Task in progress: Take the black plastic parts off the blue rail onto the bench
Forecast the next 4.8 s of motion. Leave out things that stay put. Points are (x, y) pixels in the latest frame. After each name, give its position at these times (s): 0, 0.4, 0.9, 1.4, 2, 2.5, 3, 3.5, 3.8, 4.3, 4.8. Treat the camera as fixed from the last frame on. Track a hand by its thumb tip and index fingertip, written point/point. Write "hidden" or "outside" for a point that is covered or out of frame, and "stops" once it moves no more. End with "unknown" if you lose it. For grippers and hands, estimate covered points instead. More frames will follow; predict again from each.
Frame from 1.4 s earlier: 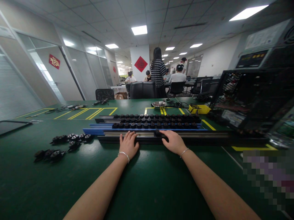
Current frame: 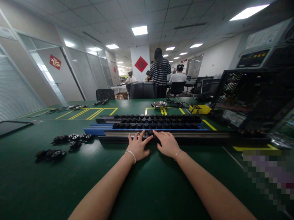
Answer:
black plastic clip: (150, 133) (149, 132) (149, 132) (147, 132) (145, 132) (142, 132) (140, 132) (138, 131) stops
left hand: (149, 152)/(152, 136) (151, 150)/(153, 133) (152, 149)/(153, 133) (154, 145)/(151, 133) (155, 139)/(151, 133) (150, 137)/(147, 132) (147, 136)/(146, 132) (144, 135)/(143, 132) (143, 135)/(143, 131) stops

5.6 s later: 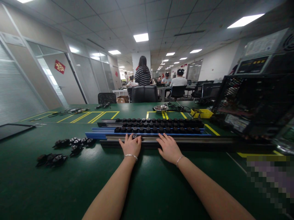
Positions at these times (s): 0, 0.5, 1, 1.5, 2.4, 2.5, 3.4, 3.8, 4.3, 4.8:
black plastic clip: (135, 136) (133, 136) (132, 136) (129, 136) (128, 135) (127, 135) (124, 136) (122, 136) (120, 135) (118, 135)
left hand: (140, 138)/(140, 137) (138, 138)/(139, 137) (137, 137)/(138, 137) (135, 137)/(136, 137) (132, 136)/(134, 138) (132, 136)/(134, 138) (129, 136)/(130, 137) (127, 136)/(128, 136) (125, 136)/(126, 137) (122, 135)/(123, 136)

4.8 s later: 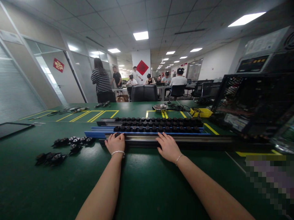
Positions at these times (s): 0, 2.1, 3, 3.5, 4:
black plastic clip: (117, 134) (107, 135) (102, 135) (99, 136) (97, 136)
left hand: (122, 134)/(123, 135) (111, 134)/(112, 134) (108, 135)/(109, 134) (104, 135)/(105, 134) (102, 134)/(104, 133)

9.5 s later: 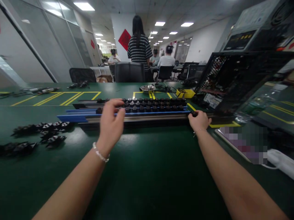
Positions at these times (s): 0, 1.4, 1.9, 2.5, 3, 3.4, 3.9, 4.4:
black plastic clip: (194, 114) (176, 115) (172, 115) (169, 115) (167, 115) (165, 116) (159, 115) (156, 115)
right hand: (191, 114)/(194, 113) (173, 115)/(176, 115) (168, 115)/(171, 115) (165, 115)/(168, 114) (162, 116)/(166, 115) (161, 116)/(163, 116) (160, 118)/(161, 116) (158, 120)/(159, 118)

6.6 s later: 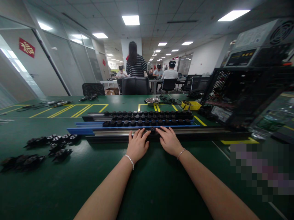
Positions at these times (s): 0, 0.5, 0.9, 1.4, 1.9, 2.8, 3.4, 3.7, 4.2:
black plastic clip: (153, 130) (150, 129) (149, 130) (146, 130) (145, 130) (139, 130) (134, 130) (131, 130) (130, 130)
left hand: (148, 141)/(150, 132) (150, 143)/(154, 133) (149, 143)/(154, 131) (148, 142)/(151, 132) (147, 142)/(149, 131) (146, 139)/(144, 130) (140, 135)/(139, 131) (137, 135)/(137, 131) (137, 137)/(135, 131)

